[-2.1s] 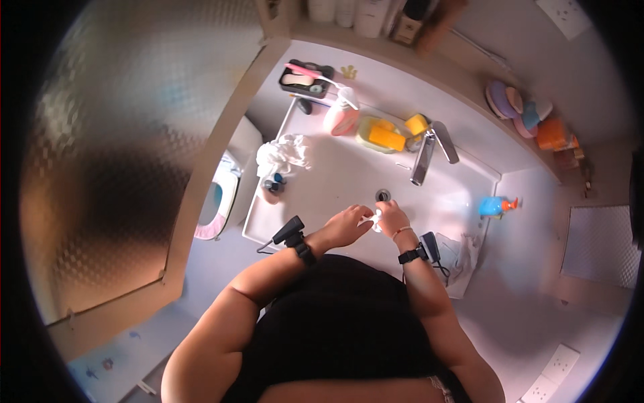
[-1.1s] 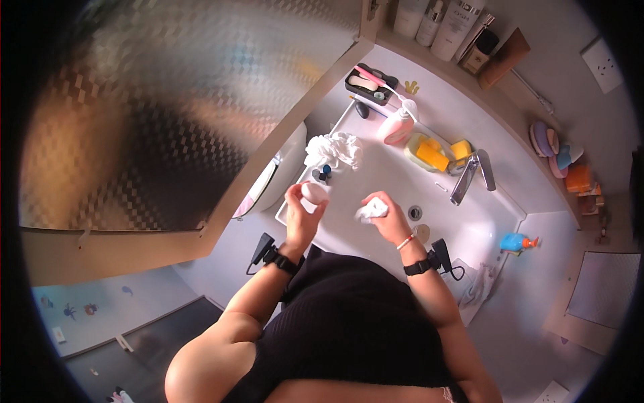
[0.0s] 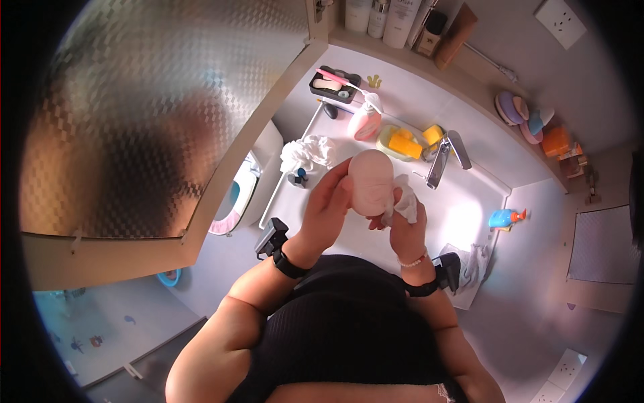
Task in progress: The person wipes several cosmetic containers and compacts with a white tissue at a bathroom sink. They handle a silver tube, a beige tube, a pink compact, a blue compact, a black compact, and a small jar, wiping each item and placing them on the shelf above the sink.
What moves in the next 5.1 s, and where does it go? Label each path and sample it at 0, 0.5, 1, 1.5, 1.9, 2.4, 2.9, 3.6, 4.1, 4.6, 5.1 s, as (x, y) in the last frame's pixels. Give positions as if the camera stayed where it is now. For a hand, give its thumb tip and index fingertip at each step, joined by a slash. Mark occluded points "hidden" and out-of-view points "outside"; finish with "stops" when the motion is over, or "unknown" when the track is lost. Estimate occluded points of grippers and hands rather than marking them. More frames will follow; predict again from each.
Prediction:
white tissue: (406, 200) (379, 219) (401, 206) (400, 206) (420, 201) (412, 209) (411, 217) (390, 230) (402, 218) stops
pink oval compact: (371, 182) (375, 173) (382, 175) (384, 173) (382, 174) (376, 171) (374, 169) (376, 168) (388, 178) stops
left hand: (347, 183)/(357, 162) (350, 173)/(358, 156) (371, 180)/(366, 160) (371, 183)/(365, 163) (363, 178)/(367, 160) (362, 179)/(358, 160) (362, 177)/(355, 157) (364, 180)/(359, 157) (374, 198)/(366, 166) (377, 196)/(372, 168) (375, 193)/(372, 167)
right hand: (385, 196)/(378, 191) (366, 207)/(391, 165) (381, 209)/(401, 172) (374, 203)/(402, 159) (400, 189)/(402, 169) (395, 216)/(405, 191) (413, 241)/(414, 202) (384, 238)/(391, 216) (388, 219)/(413, 181) (385, 222)/(403, 175) (386, 221)/(403, 175)

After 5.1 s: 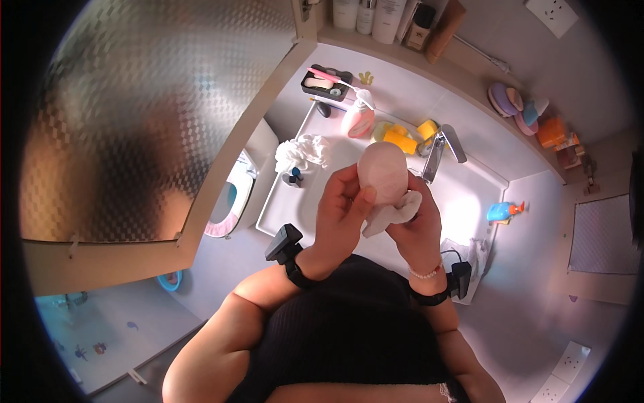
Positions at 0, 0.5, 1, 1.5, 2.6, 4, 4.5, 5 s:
white tissue: (393, 213) (396, 209) (413, 202) (438, 195) (430, 196) (451, 75) (339, 158) hidden
pink oval compact: (382, 173) (374, 171) (386, 179) (406, 202) (394, 183) (449, 48) stops
left hand: (368, 190)/(364, 164) (349, 179)/(358, 159) (377, 197)/(369, 165) (385, 202)/(390, 175) (363, 200)/(380, 175) (396, 154)/(404, 139) (330, 194)/(324, 186) (296, 195)/(284, 177)
right hand: (381, 217)/(396, 170) (395, 214)/(393, 184) (397, 204)/(409, 165) (429, 206)/(408, 157) (425, 188)/(407, 166) (440, 60)/(452, 59) (336, 157)/(335, 147) (310, 183)/(299, 167)

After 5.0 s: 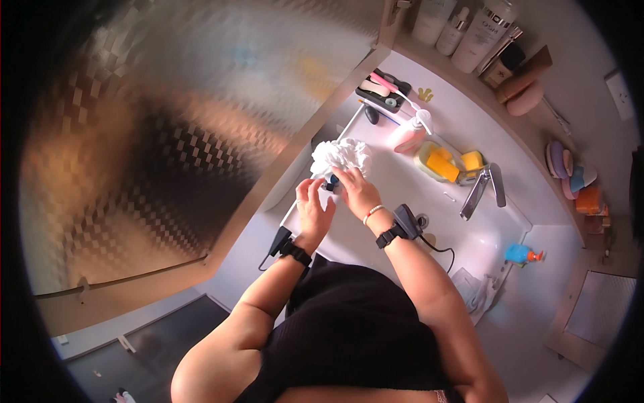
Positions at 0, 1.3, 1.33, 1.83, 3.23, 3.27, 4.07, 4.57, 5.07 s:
white tissue: hidden (394, 218) (394, 221) (416, 225) (424, 243) (425, 243) (415, 262) (425, 253) (422, 250)
shiny blue compact: (333, 180) (383, 226) (384, 227) (403, 236) (412, 239) (412, 238) (407, 230) (415, 243) (420, 241)
left hand: (328, 200)/(320, 180) (388, 232)/(389, 212) (388, 233)/(390, 213) (398, 239)/(406, 234) (404, 237)/(414, 227) (405, 238)/(415, 228) (399, 232)/(412, 217) (405, 249)/(421, 233) (406, 248)/(420, 228)
right hand: (344, 190)/(337, 172) (403, 214)/(389, 203) (404, 214)/(389, 204) (434, 211)/(421, 206) (426, 226)/(430, 201) (431, 224)/(433, 203) (421, 254)/(422, 251) (424, 247)/(431, 222) (423, 249)/(425, 209)

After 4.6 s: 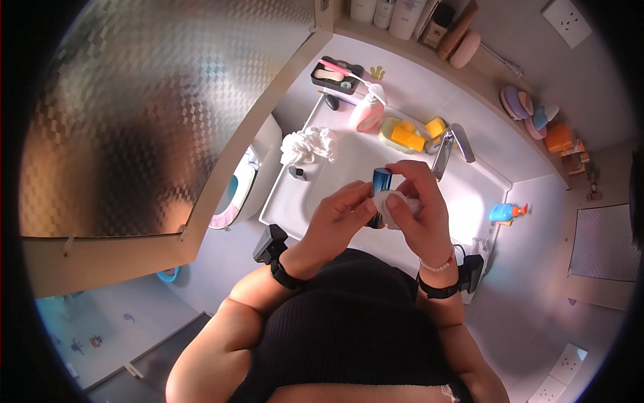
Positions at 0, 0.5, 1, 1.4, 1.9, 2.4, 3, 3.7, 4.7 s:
white tissue: (392, 206) (388, 201) (389, 208) (387, 205) (388, 210) (393, 198) (391, 188) (396, 201) (411, 203)
shiny blue compact: (379, 195) (384, 192) (384, 194) (385, 192) (383, 196) (386, 203) (387, 206) (382, 202) (387, 204)
right hand: (391, 200)/(392, 174) (389, 201)/(382, 161) (389, 203)/(380, 167) (389, 205)/(380, 166) (387, 205)/(380, 167) (395, 190)/(384, 168) (387, 186)/(386, 164) (392, 186)/(382, 177) (408, 178)/(394, 169)

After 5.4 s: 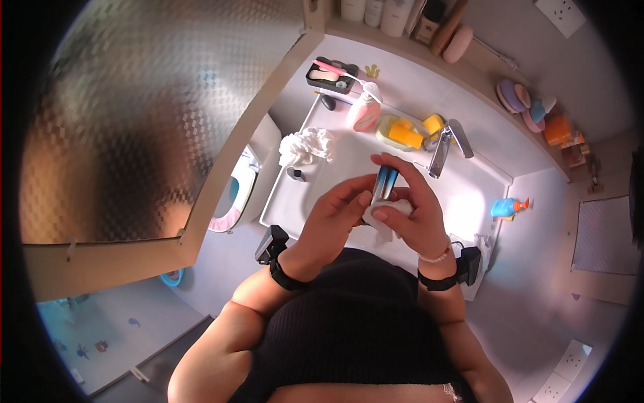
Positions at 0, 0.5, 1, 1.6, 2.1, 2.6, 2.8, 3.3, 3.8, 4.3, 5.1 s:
white tissue: (383, 218) (388, 219) (404, 209) (406, 217) (472, 111) (462, 93) (461, 91) (410, 132) (340, 179) (349, 168) (391, 194)
shiny blue compact: (382, 191) (379, 190) (389, 203) (383, 190) (466, 90) (472, 53) stops
slim black cosmetic case: (297, 173) (297, 173) (297, 173) (297, 173) (297, 173) (297, 173) (297, 173) (297, 173) (294, 174) (339, 179) (360, 179)
left hand: (366, 195)/(377, 176) (361, 193)/(376, 178) (377, 209)/(392, 190) (367, 201)/(381, 176) (412, 181)/(419, 158) (408, 176)/(416, 161) (408, 174)/(416, 161) (367, 185)/(370, 176) (303, 185)/(297, 171) (348, 188)/(341, 173) (340, 172)/(342, 151)
right hand: (381, 202)/(385, 163) (383, 201)/(388, 156) (412, 174)/(402, 168) (406, 185)/(398, 173) (461, 100)/(468, 98) (467, 59)/(474, 60) (467, 58)/(473, 58) (421, 106)/(421, 97) (335, 164)/(336, 159) (356, 173)/(352, 158) (380, 211)/(379, 183)

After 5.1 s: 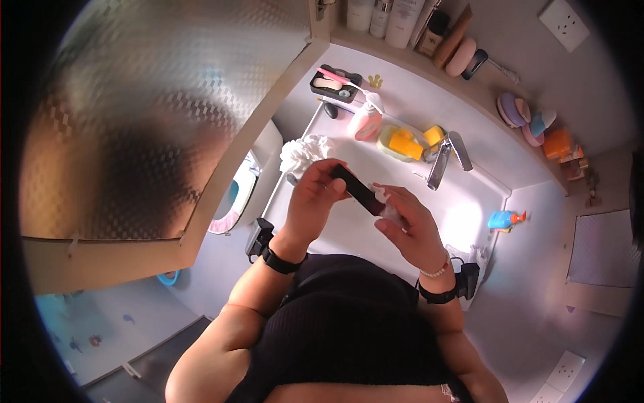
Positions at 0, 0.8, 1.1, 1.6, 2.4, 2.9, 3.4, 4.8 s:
white tissue: (388, 205) (372, 205) (416, 175) (404, 198) (391, 177) (377, 203) (389, 188) (410, 166)
slim black cosmetic case: (358, 189) (372, 205) (384, 222) (378, 215) (380, 197) (356, 171) (376, 207) (406, 144)
small silver-capped container: (291, 178) (291, 178) (291, 178) (291, 178) (291, 178) (291, 178) (291, 178) (330, 166)
left hand: (339, 182)/(342, 160) (365, 209)/(372, 185) (378, 226)/(387, 199) (367, 214)/(381, 196) (374, 216)/(379, 182) (342, 191)/(348, 157) (361, 215)/(379, 192) (342, 174)/(339, 166)
right hand: (377, 221)/(377, 194) (380, 208)/(384, 201) (417, 176)/(422, 175) (391, 205)/(389, 184) (390, 191)/(389, 156) (371, 220)/(357, 196) (386, 196)/(385, 167) (393, 155)/(412, 146)

